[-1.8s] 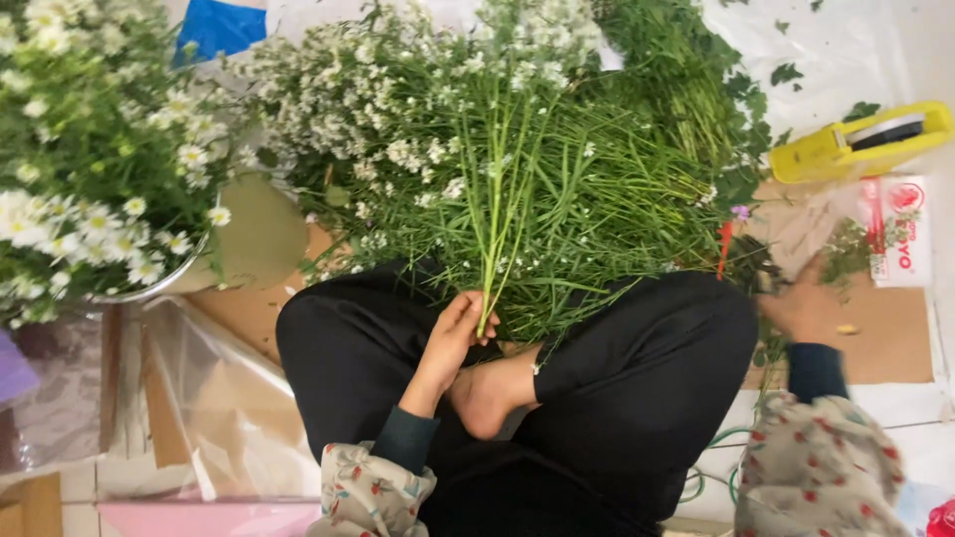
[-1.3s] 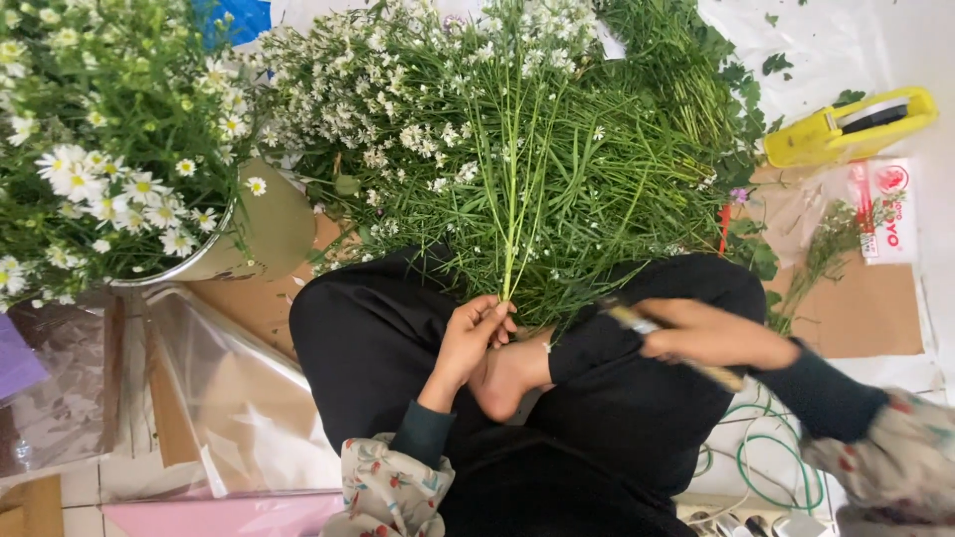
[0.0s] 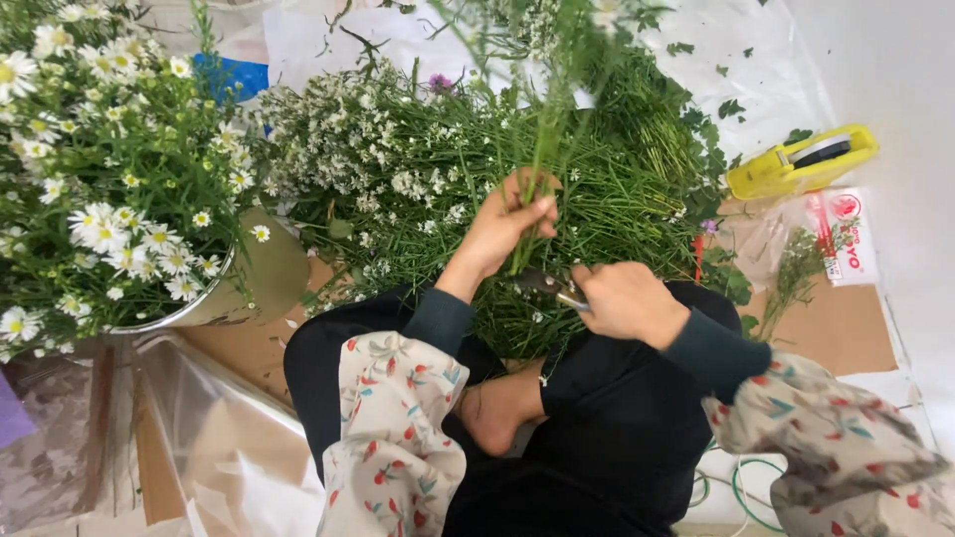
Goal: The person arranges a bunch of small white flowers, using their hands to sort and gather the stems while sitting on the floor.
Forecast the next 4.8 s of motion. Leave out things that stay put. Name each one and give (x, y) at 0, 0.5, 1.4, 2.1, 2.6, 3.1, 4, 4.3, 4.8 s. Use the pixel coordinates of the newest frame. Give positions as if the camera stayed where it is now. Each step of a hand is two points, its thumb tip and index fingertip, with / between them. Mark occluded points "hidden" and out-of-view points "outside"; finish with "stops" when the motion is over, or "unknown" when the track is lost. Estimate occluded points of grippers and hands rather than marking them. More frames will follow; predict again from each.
pruning shears: (555, 291) (568, 241) stops
branched stem of white daisies: (555, 97) (478, 72) (593, 87) (347, 59) (60, 103) (369, 95) hidden hidden hidden
left hand: (549, 200)/(554, 181) (512, 201)/(515, 177) (557, 282)/(538, 248) (226, 255)/(210, 234) (162, 243)/(146, 245) (78, 167)/(101, 176) (145, 371)/(106, 395) (267, 323)/(211, 332) (485, 290)/(499, 266)
right hand: (585, 307)/(586, 287) (521, 241)/(542, 171) (522, 219)/(538, 194) (288, 250)/(310, 270) (167, 266)/(233, 272) (224, 245)/(255, 230) (264, 265)/(266, 209) (558, 188)/(550, 155) (609, 194)/(622, 156)

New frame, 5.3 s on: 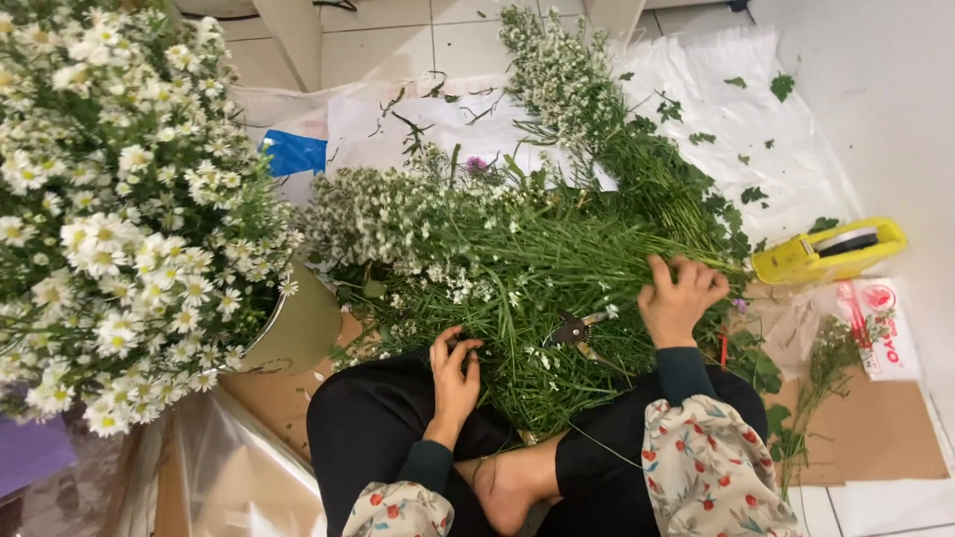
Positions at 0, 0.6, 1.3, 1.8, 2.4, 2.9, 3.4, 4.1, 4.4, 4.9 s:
branched stem of small white flowers: (500, 239) (486, 219) (498, 229) (492, 234) (488, 229) (494, 230) (493, 230) (492, 232) (495, 231) (496, 241)
right hand: (664, 285)/(653, 258) (665, 279)/(680, 253) (682, 303)/(692, 283) (675, 295)/(689, 284) (665, 308)/(673, 293) (670, 305)/(669, 293) (664, 307)/(668, 292) (672, 301)/(673, 283) (660, 310)/(669, 291) (688, 304)/(685, 282)

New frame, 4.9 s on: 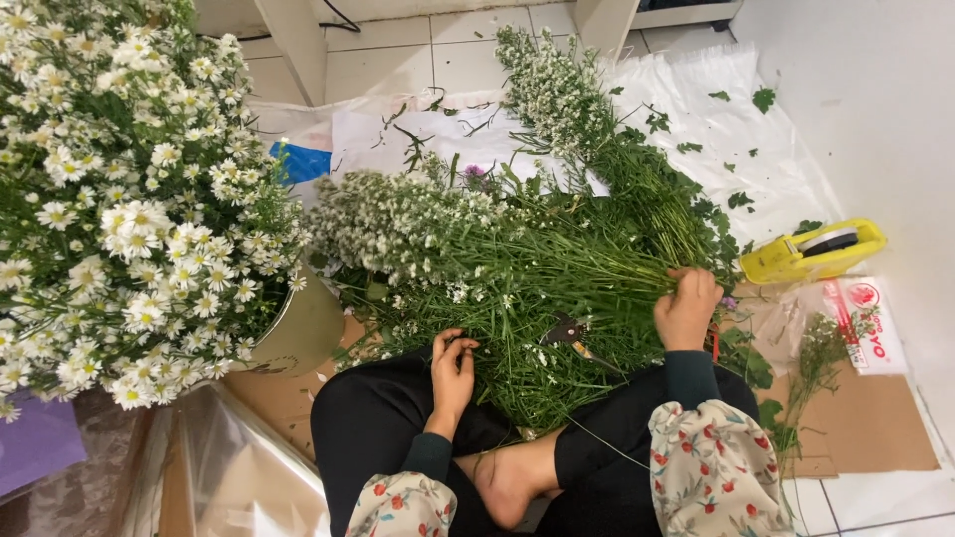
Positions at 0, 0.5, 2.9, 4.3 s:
branched stem of small white flowers: (492, 242) (491, 234) (497, 231) (564, 130)
left hand: (465, 348)/(475, 347) (467, 350)/(477, 347) outside (600, 432)/(601, 440)
right hand: (676, 299)/(672, 277) (661, 303)/(661, 286) (648, 295)/(654, 281) (719, 234)/(723, 233)

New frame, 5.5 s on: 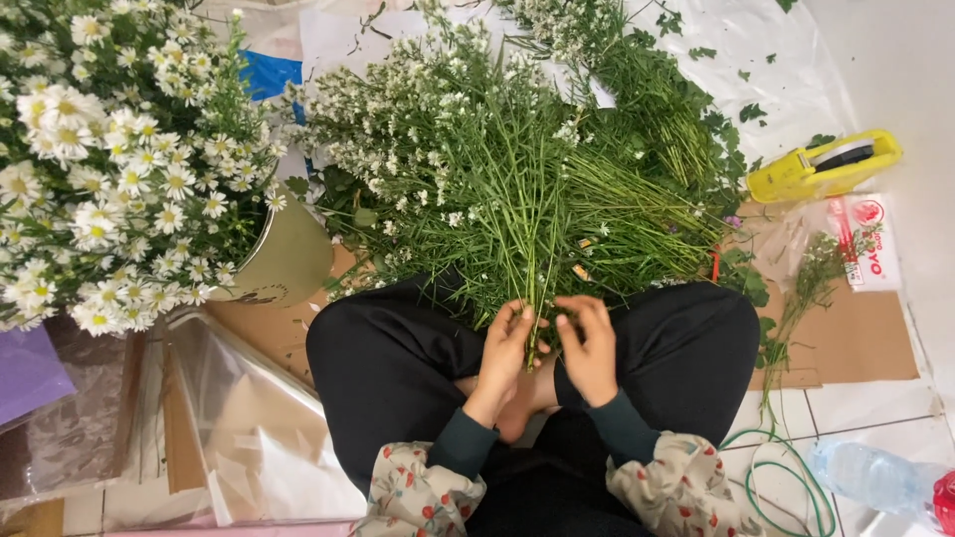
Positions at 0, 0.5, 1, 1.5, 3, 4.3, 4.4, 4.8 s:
branched stem of small white flowers: (504, 179) (486, 153) (476, 140) (442, 172) (455, 177) stops
left hand: (530, 310)/(533, 306) (510, 314)/(520, 308) (504, 317)/(510, 307) (486, 303)/(493, 297) (502, 314)/(501, 307) stops
right hand: (561, 316)/(556, 300) (572, 313)/(567, 290) (529, 301)/(535, 276) (566, 285)/(557, 283) (537, 251)/(533, 253) (519, 272)/(510, 280) (517, 287)/(513, 295) (520, 242)/(533, 242)

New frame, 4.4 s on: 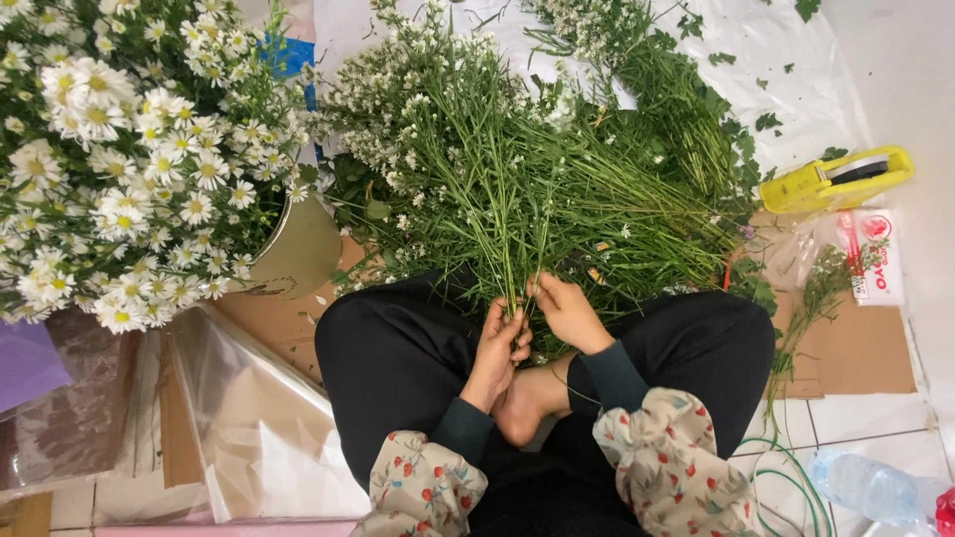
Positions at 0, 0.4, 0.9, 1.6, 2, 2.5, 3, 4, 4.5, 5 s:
branched stem of small white flowers: (480, 172) (480, 170) (477, 171) (477, 169) (483, 163) (491, 138) (505, 155) (498, 165) (492, 165) (498, 171)
left hand: (520, 312)/(518, 306) (521, 312)/(519, 304) (522, 314)/(521, 307) (522, 315)/(520, 308) (527, 315)/(523, 306) (526, 324)/(527, 311) (516, 311)/(525, 307) (516, 287)/(523, 286) (505, 298)/(508, 308) (514, 295)/(516, 296)
right hand: (536, 287)/(531, 296) (543, 242)/(554, 242) (560, 257)/(562, 276) (552, 240)/(542, 251) (593, 266)/(589, 235) (587, 275)/(558, 274) (572, 301)/(547, 314) (667, 318)/(653, 338) (550, 297)/(532, 305) (571, 318)/(588, 299)

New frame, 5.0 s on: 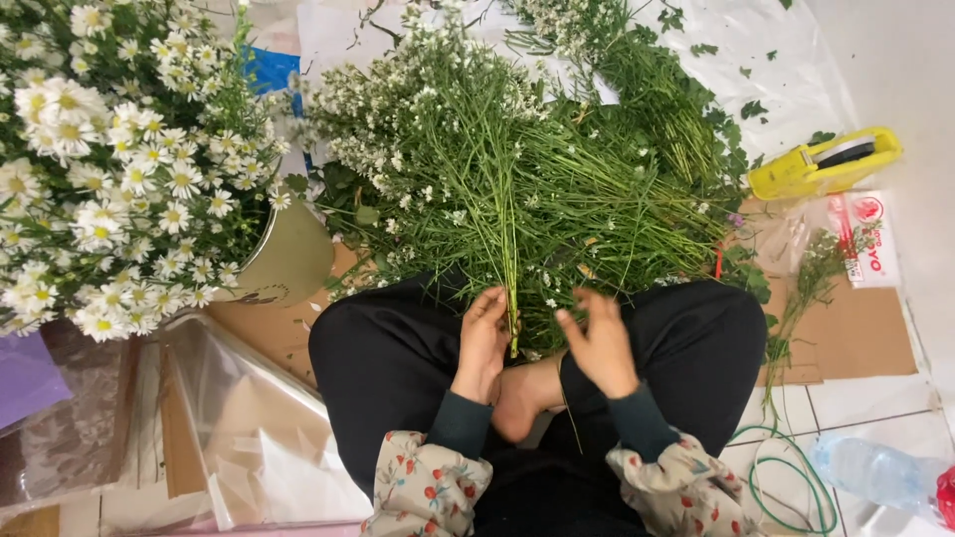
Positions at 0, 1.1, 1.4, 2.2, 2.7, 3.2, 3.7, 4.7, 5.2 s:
branched stem of small white flowers: (482, 172) (562, 149) (545, 165) (548, 173) stops
left hand: (503, 293)/(505, 294) (516, 291)/(528, 283) (516, 294)/(520, 280) (450, 160)/(446, 144) (402, 108)/(417, 115) (453, 234)/(477, 251) (540, 277)/(538, 267) (414, 244)/(401, 228) (417, 184)/(429, 198)
right hand: (559, 313)/(576, 294) (551, 328)/(553, 331) (547, 346)/(540, 343) (475, 174)/(457, 179) (504, 294)/(517, 307) (520, 318)/(537, 324) (622, 248)/(612, 215) (487, 244)/(466, 230) (457, 238)/(458, 250)

